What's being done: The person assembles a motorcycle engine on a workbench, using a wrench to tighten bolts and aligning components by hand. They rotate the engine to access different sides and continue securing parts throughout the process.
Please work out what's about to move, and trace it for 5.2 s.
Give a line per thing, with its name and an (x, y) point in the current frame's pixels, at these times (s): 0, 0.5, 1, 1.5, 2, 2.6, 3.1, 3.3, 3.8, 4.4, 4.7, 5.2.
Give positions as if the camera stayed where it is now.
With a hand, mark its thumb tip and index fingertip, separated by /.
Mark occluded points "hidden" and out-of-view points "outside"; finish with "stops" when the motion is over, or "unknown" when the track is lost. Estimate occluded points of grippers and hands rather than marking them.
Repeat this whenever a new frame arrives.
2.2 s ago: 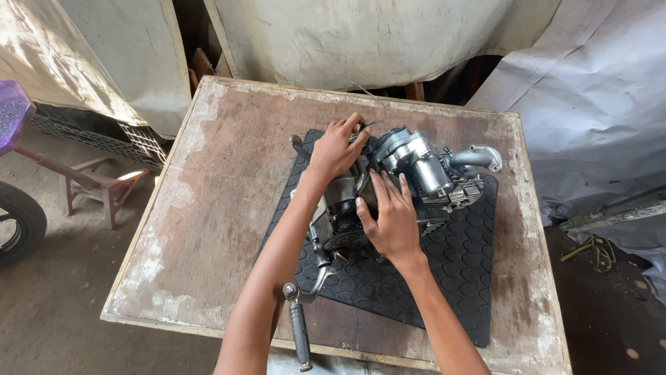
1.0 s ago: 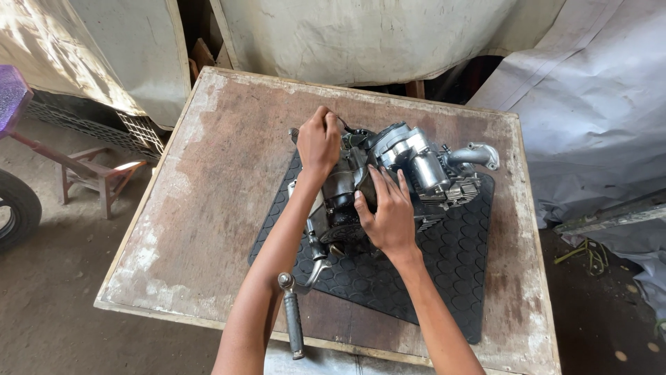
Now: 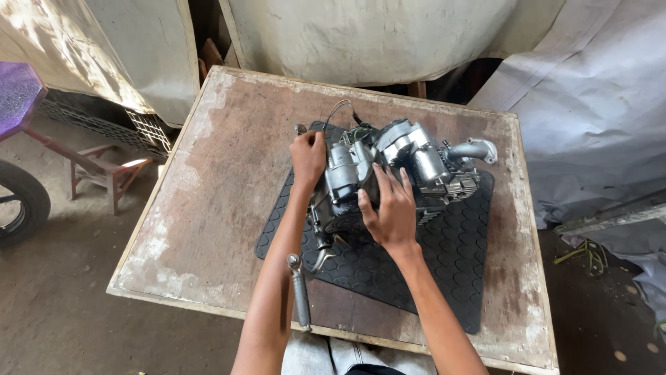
dark piece of sandpaper: (371, 185) (372, 184) (374, 185) (376, 197) (363, 170) (373, 189) (375, 176) (378, 182) (359, 166) (357, 164) (376, 193) (372, 175)
bundle of engine wires: (352, 112) (354, 108) (357, 109) (356, 109) (363, 111) (369, 113) stops
left hand: (319, 133)/(326, 133) (320, 136)/(327, 140) (316, 140)/(327, 141) (314, 136)/(324, 139) (328, 140)/(334, 145) (321, 139)/(331, 145) (319, 141)/(331, 147) (317, 140)/(330, 146) (317, 139)/(330, 146) (318, 140)/(330, 147) (318, 139)/(331, 146) (321, 145)/(324, 160)
right hand: (359, 192)/(372, 165) (359, 191)/(372, 163) (362, 193)/(373, 164) (365, 207)/(375, 179) (347, 179)/(364, 147) (359, 200)/(370, 166) (350, 188)/(372, 143) (361, 195)/(379, 154) (343, 174)/(359, 139) (343, 176)/(354, 143) (361, 209)/(375, 171) (358, 184)/(370, 156)

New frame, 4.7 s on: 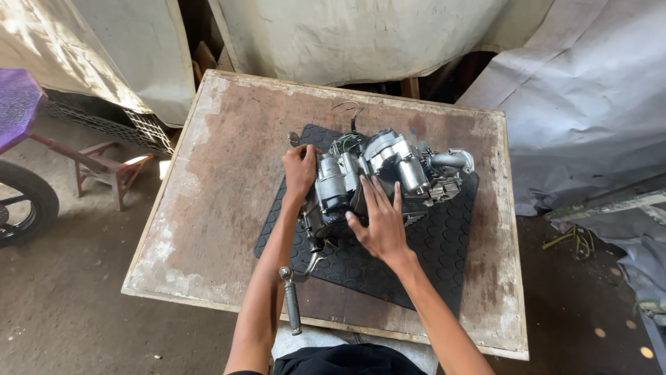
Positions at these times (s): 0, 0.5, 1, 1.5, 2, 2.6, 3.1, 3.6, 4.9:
dark piece of sandpaper: (360, 199) (357, 181) (357, 175) (357, 175) (355, 175) (353, 173) (354, 182) (355, 182) (369, 210)
bundle of engine wires: (354, 120) (354, 120) (354, 120) (354, 120) (354, 120) (354, 120) (354, 120) (354, 120) (363, 130)
left hand: (308, 146)/(321, 151) (312, 149)/(315, 162) (312, 146)/(309, 159) (314, 150)/(322, 147) (314, 140)/(313, 155) (318, 145)/(324, 156) (315, 140)/(314, 142) (317, 147)/(324, 156) (366, 150)/(366, 148)
right hand: (347, 215)/(359, 178) (344, 191)/(356, 163) (343, 182)/(354, 157) (345, 183)/(355, 157) (345, 182)/(354, 157) (342, 186)/(352, 154) (343, 191)/(355, 162) (342, 194)/(356, 161) (357, 222)/(369, 187)

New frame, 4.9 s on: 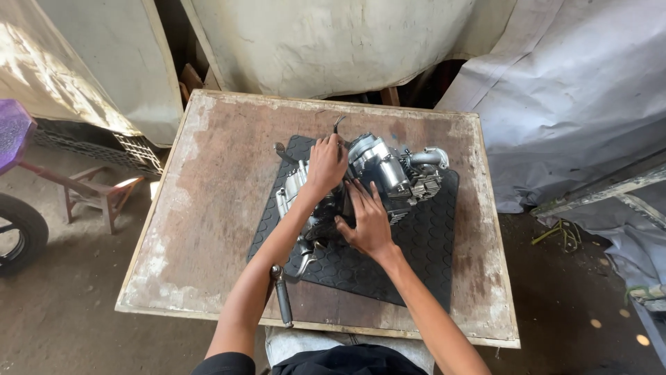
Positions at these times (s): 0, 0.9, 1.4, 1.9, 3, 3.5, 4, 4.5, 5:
dark piece of sandpaper: (347, 203) (348, 198) (350, 197) (348, 193) (334, 182) (336, 183) (334, 177) (340, 193) (333, 180)
left hand: (342, 149)/(342, 147) (325, 136)/(328, 137) (347, 135)/(336, 143) (332, 131)/(331, 138) (330, 143)/(329, 129) (330, 141)/(335, 130) stops
right hand: (335, 215)/(345, 182) (338, 209)/(344, 177) (343, 201)/(343, 176) (345, 195)/(342, 177) (320, 196)/(333, 164) (325, 196)/(335, 166) (321, 184)/(332, 159) (326, 208)/(337, 176) (321, 186)/(332, 162)

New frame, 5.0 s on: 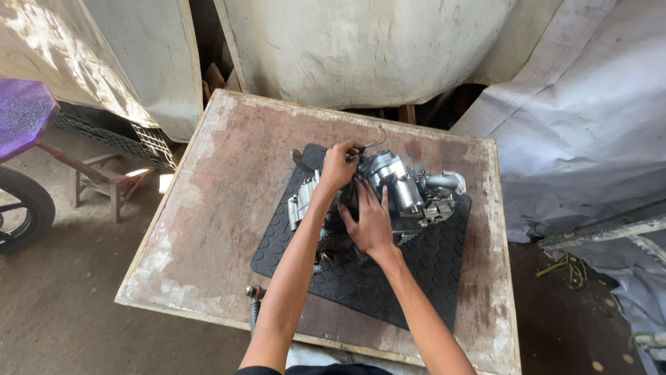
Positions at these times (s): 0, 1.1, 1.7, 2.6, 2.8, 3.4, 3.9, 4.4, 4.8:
dark piece of sandpaper: (353, 199) (359, 208) stops
bundle of engine wires: (361, 150) (349, 146) (340, 142) (353, 158) stops
left hand: (355, 155)/(362, 145) (356, 153)/(353, 161) (350, 149)/(343, 144) (349, 154)/(350, 149) (348, 153)/(349, 164) (361, 171)/(356, 163) (363, 170)/(361, 160) (362, 164)/(355, 161) (360, 162)/(354, 161)
right hand: (341, 204)/(353, 181) (346, 214)/(359, 188) (351, 212)/(360, 188) stops

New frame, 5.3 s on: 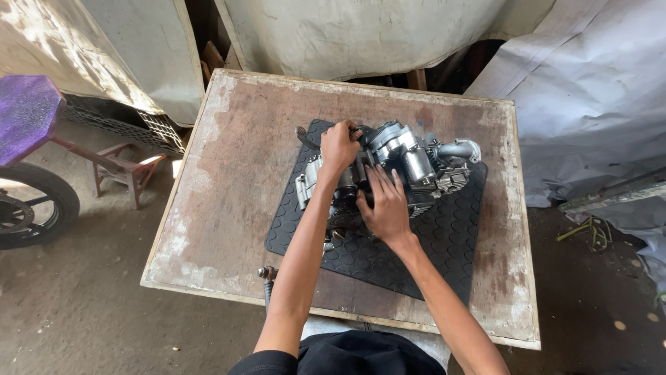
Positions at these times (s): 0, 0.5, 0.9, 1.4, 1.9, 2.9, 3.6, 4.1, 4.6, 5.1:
dark piece of sandpaper: (366, 186) (356, 176) (363, 195) (362, 183) (362, 186) (365, 186) (357, 171) (364, 183) (358, 173) (370, 218)
left hand: (360, 133)/(355, 131) (355, 135)/(355, 132) (350, 135)/(355, 128) (356, 137)/(359, 129) (355, 136)/(352, 132) (355, 133)/(357, 129) (360, 135)/(357, 139) (353, 140)/(359, 129) (358, 145)/(355, 137) (336, 127)/(346, 124)
right hand: (357, 193)/(365, 168) (343, 180)/(358, 157) (351, 202)/(362, 173) (349, 187)/(361, 163) (352, 192)/(360, 166) (351, 193)/(364, 165) (346, 176)/(359, 154) (353, 187)/(361, 163) (351, 178)/(357, 160) (360, 225)/(365, 194)

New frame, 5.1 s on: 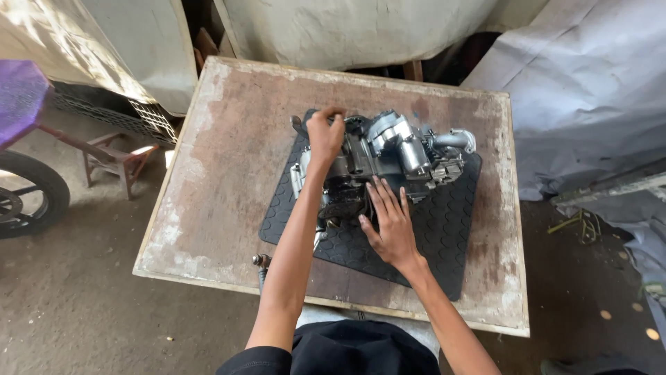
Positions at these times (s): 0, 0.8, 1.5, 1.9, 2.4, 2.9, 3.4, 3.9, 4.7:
dark piece of sandpaper: (370, 206) (394, 210) (594, 165) (402, 152) (409, 160) (406, 158) (414, 169) (412, 190) (376, 207)
left hand: (338, 116)/(347, 113) (344, 127)/(343, 107) stops
right hand: (361, 213)/(366, 182) (375, 227)/(393, 188) (565, 196)/(592, 163) (400, 162)/(403, 151) (406, 179)/(399, 153) (398, 174)/(395, 162) (403, 180)/(400, 180) (405, 191)/(406, 171) (364, 220)/(380, 189)

